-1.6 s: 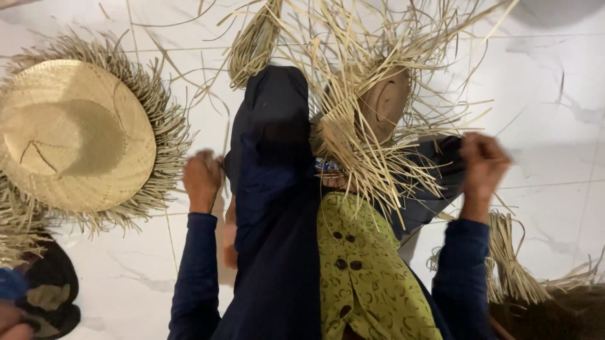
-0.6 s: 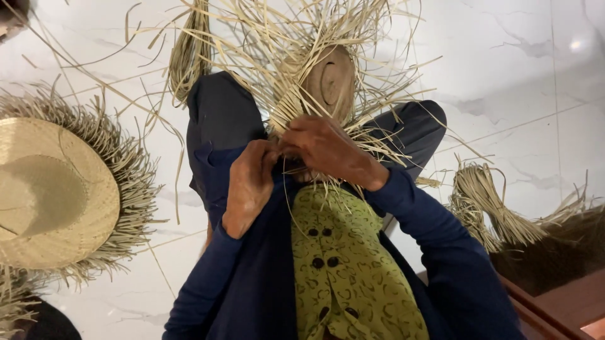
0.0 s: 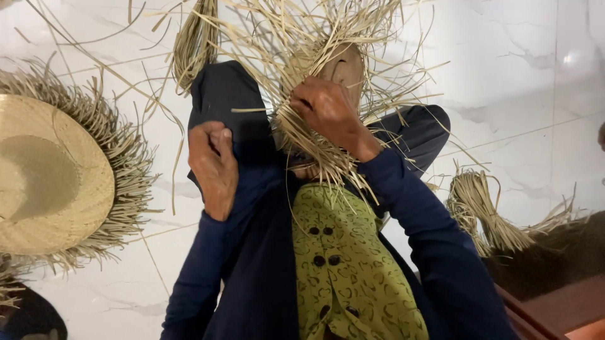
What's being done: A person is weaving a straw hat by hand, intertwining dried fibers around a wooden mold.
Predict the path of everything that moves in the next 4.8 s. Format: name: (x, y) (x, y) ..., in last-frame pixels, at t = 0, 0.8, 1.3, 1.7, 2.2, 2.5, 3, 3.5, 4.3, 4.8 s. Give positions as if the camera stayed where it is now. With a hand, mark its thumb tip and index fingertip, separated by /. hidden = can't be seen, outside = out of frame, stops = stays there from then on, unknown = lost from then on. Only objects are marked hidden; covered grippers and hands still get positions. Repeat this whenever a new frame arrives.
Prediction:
partly woven straw hat on wooden mold: (320, 90) (322, 90) (325, 87) (323, 86) (323, 85) (324, 86) (325, 88) (326, 86) (329, 86) (332, 86)
left hand: (228, 130)/(226, 128) (281, 112)/(284, 113) (281, 105)/(283, 109) (281, 104)/(285, 110) (283, 103)/(283, 109) (283, 103)/(285, 108) (283, 104)/(275, 107) (282, 110)/(279, 101) (283, 106)/(283, 106) (289, 109)/(288, 108)
right hand: (287, 103)/(299, 105) (330, 71)/(328, 69) (310, 111)/(315, 109) (308, 100)/(316, 100) (310, 97)/(316, 97) (311, 108)/(319, 113) (284, 106)/(282, 108) (290, 106)/(282, 112) (290, 121)/(284, 103) (283, 94)/(284, 89)

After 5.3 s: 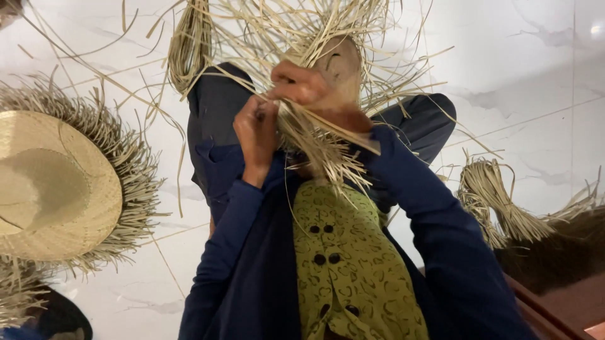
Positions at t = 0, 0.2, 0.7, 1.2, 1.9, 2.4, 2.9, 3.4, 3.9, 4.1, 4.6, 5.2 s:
left hand: (274, 104)/(275, 108) (276, 103)/(276, 106) (282, 98)/(279, 102) (282, 95)/(281, 93) (286, 93)/(282, 96) (286, 90)/(284, 85) (285, 83)/(281, 83) (286, 87)/(288, 94) (287, 77)/(273, 99) (281, 82)/(279, 90) (340, 152)/(342, 135) (350, 144)/(350, 145)
right hand: (278, 102)/(273, 102) (270, 89)/(267, 76) (273, 74)/(275, 72) (290, 90)/(285, 93) (290, 71)/(287, 87) (288, 78)/(293, 73) (288, 97)/(300, 94) (307, 109)/(311, 105) (376, 172)/(372, 174) (380, 192)/(371, 196) (352, 147)/(352, 145) (359, 148)/(372, 144)

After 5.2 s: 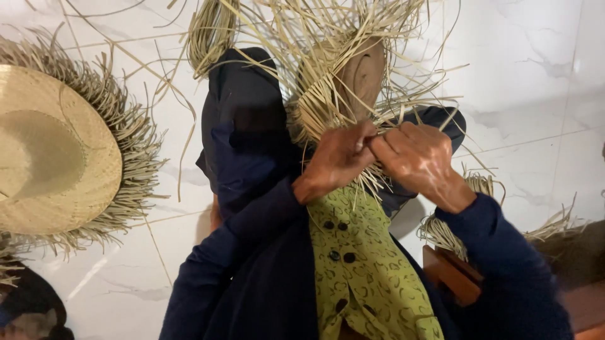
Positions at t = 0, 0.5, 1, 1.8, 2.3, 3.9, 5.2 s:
single long straw strand: (151, 72) (151, 72) (131, 59) (374, 77) (314, 96) (353, 52) hidden
left hand: (375, 145)/(374, 146) (209, 123)/(216, 122) (169, 142)/(173, 141) (239, 140)/(236, 137) (304, 111)/(306, 105) (292, 95)/(295, 97) (289, 95)/(287, 88)
right hand: (380, 151)/(391, 149) (350, 115)/(387, 104) (155, 89)/(142, 74) (541, 49)/(548, 29) (305, 102)/(319, 106) unknown

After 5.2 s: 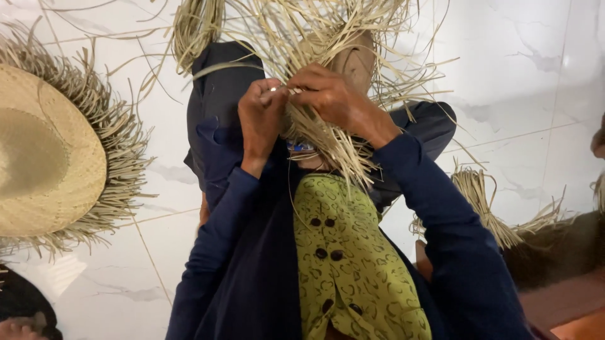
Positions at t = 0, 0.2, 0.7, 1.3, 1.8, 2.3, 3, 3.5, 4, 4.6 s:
left hand: (283, 94)/(281, 87) (281, 95)/(282, 85) (288, 96)/(284, 88) (285, 89)/(284, 87) (285, 82)/(283, 97) (288, 75)/(283, 94) (332, 134)/(338, 114) (354, 125)/(345, 137) (186, 123)/(209, 130) (208, 80)/(211, 68)
right hand: (301, 91)/(293, 101) (291, 89)/(291, 94) (283, 76)/(284, 74) (282, 71)/(285, 79) (293, 93)/(306, 97) (321, 115)/(321, 115) (359, 126)/(360, 125) (358, 112)/(361, 119) (289, 168)/(286, 152) (395, 82)/(400, 57)

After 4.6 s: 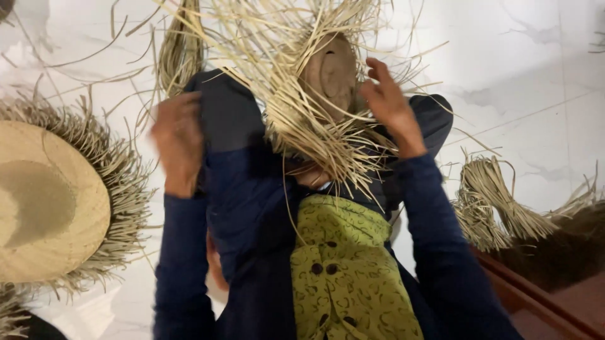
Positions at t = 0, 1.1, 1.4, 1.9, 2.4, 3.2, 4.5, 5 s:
partly woven straw hat on wooden mold: (312, 83) (312, 86) (311, 86) (301, 91) stops
left hand: (186, 112)/(188, 101) (268, 99)/(269, 72) (264, 126)/(264, 93) (260, 120)/(223, 100) (278, 91)/(268, 110) (287, 74)/(265, 86) (288, 94)/(284, 88) (284, 95)/(281, 93)
right hand: (366, 83)/(367, 60) (350, 89)/(348, 68) (325, 69)/(316, 56) (299, 158)/(290, 125) (301, 173)/(291, 137) (291, 148)/(283, 136) (301, 76)/(301, 75) (285, 57)/(291, 54)

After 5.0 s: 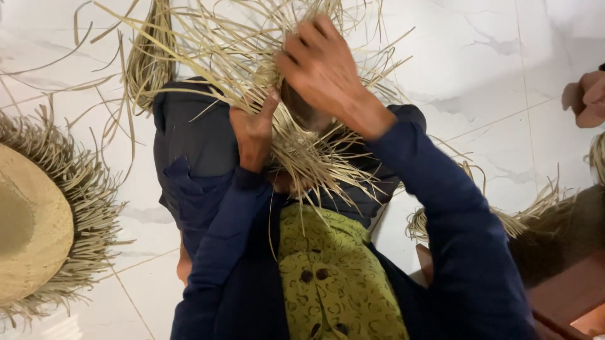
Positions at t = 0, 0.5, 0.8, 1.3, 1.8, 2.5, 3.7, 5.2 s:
left hand: (276, 96)/(273, 94) (273, 93)/(273, 99) (278, 95)/(275, 88) (277, 91)/(274, 86) (273, 94)/(257, 101) (257, 124)/(248, 121) (246, 127)/(244, 114) (245, 115)/(249, 120)
right hand: (280, 58)/(286, 55) (269, 19)/outside (286, 87)/(282, 88) (285, 95)/(290, 93) (238, 152)/(241, 159) (224, 187)/(226, 182) (247, 110)/(237, 93) (247, 115)/(253, 93)

